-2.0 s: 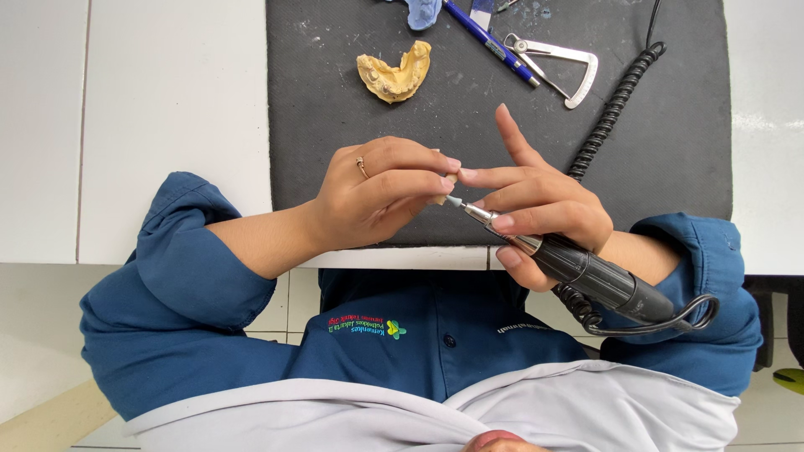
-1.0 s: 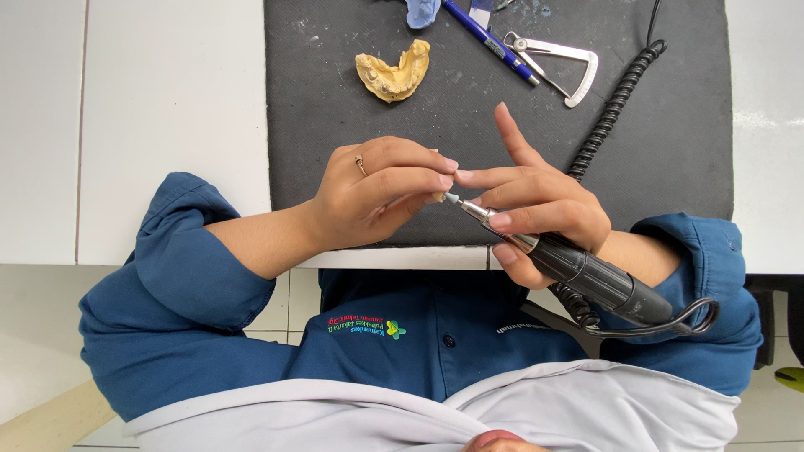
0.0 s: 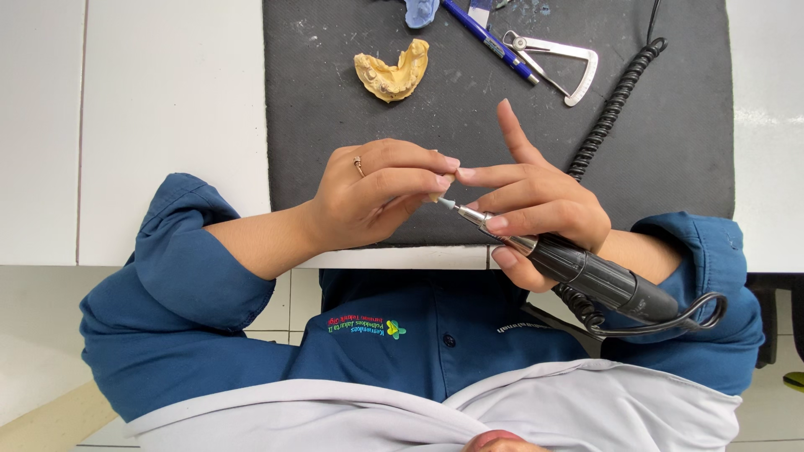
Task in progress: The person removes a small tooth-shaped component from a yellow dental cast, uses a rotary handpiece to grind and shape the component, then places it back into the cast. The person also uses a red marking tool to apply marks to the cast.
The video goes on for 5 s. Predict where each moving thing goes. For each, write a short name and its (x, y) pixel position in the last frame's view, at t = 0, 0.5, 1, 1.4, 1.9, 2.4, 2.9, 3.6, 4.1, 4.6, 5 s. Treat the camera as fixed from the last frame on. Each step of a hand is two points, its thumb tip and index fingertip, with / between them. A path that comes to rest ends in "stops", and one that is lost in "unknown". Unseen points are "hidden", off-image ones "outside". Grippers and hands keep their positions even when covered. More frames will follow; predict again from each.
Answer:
black rotary handpiece with coiled cord: (573, 265) (573, 265) (574, 263) (581, 246) (587, 250) (582, 251) (578, 255) (581, 252) (586, 241) (587, 237) (590, 231)
small beige tooth-shaped dental piece: (441, 190) (442, 189) (439, 192) (437, 179) (440, 178) (441, 177) (443, 176) (432, 164) (433, 147) (440, 145) (425, 124)
left hand: (441, 198)/(440, 183) (442, 198)/(441, 183) (441, 197)/(442, 178) (431, 188)/(444, 164) (431, 189)/(447, 168) (433, 190)/(449, 168) (434, 190)/(450, 167) (418, 163)/(434, 138) (414, 143)/(444, 126) (429, 159)/(449, 124) (416, 135)/(440, 121)
right hand: (498, 241)/(499, 226) (500, 240)/(499, 224) (503, 235)/(508, 218) (514, 225)/(515, 199) (515, 226)/(514, 200) (508, 224)/(509, 201) (502, 226)/(507, 204) (512, 221)/(521, 194) (517, 209)/(528, 181) (521, 204)/(527, 175) (524, 195)/(531, 166)

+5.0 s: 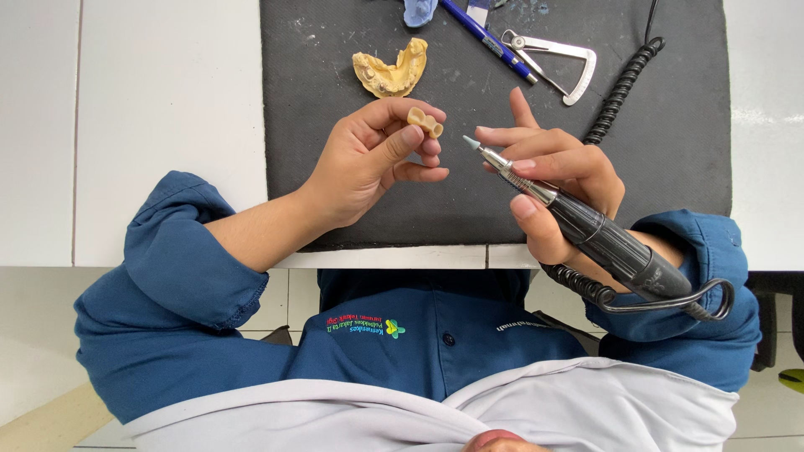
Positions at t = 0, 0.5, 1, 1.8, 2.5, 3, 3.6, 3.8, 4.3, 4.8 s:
black rotary handpiece with coiled cord: (588, 229) (582, 232) (575, 232) (578, 234) (575, 240) (579, 241) (588, 234) (586, 234) (579, 238) (579, 236)
small beige tooth-shaped dental piece: (425, 123) (426, 143) (432, 149) (433, 150) (434, 156) (434, 146) (440, 167) stops
left hand: (415, 133)/(440, 120) (426, 159)/(440, 135) (430, 166)/(444, 141) (431, 167)/(446, 141) (431, 166)/(448, 145) (430, 160)/(444, 130) (432, 162)/(459, 147) (432, 163)/(460, 149) (437, 168)/(460, 157) (435, 167)/(460, 156)
right hand: (522, 193)/(530, 164) (510, 202)/(514, 177) (499, 204)/(498, 182) (503, 207)/(504, 185) (498, 209)/(499, 187) (507, 211)/(510, 191) (517, 212)/(512, 193) (513, 213)/(510, 196) (504, 216)/(501, 203) (505, 213)/(502, 199)

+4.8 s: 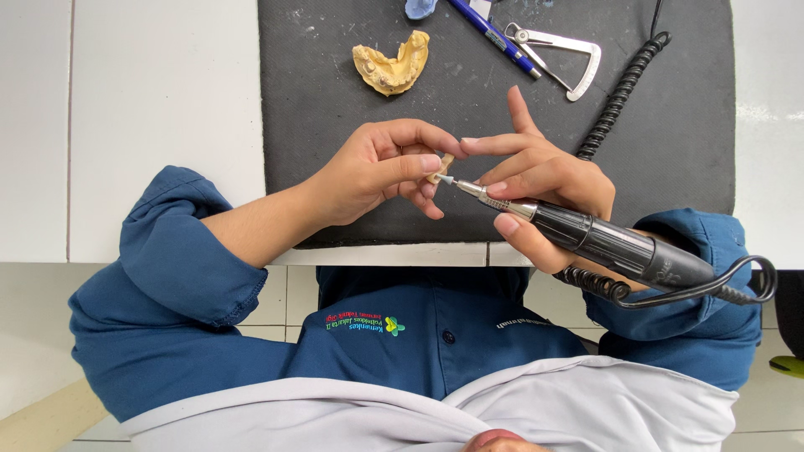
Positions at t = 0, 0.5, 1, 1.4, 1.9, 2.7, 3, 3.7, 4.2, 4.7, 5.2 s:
black rotary handpiece with coiled cord: (582, 235) (598, 226) (583, 240) (593, 219) (590, 206) (594, 206) (596, 205) (596, 203) (598, 205) (597, 214) (582, 242)
small beige tooth-shaped dental piece: (441, 168) (441, 155) (421, 142) (407, 132) (391, 121) (416, 140) (425, 148) (433, 153) (422, 148) (438, 149) (442, 147)
left hand: (434, 163)/(460, 152) (433, 159)/(458, 135) (423, 147)/(445, 137) (394, 99)/(421, 79) (399, 134)/(427, 76) (436, 160)/(447, 141) (429, 129)/(450, 114) (431, 137)/(457, 123) (421, 127)/(444, 107) (433, 147)/(452, 136) (433, 153)/(453, 140)
right hand: (505, 211)/(503, 196) (525, 199)/(525, 175) (507, 206)/(510, 185) (511, 186)/(513, 165) (508, 178)/(509, 155) (512, 177)/(511, 154) (514, 177)/(512, 153) (515, 177)/(515, 153) (516, 176)/(515, 152) (515, 181)/(517, 157) (504, 202)/(512, 179)

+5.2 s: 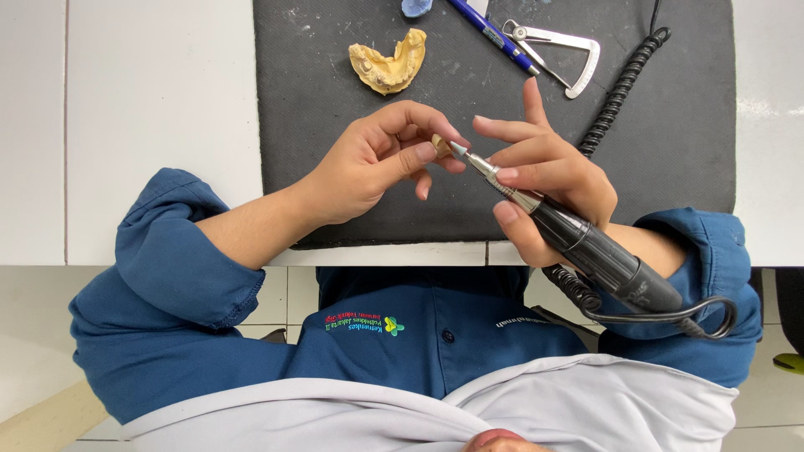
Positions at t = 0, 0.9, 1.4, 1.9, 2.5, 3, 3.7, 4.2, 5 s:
black rotary handpiece with coiled cord: (579, 241) (554, 248) (553, 251) (555, 250) (555, 250) (555, 249) (553, 252) (562, 253) (560, 251)
right hand: (502, 201)/(509, 178) (483, 205)/(491, 185) (483, 208)/(490, 188) stops

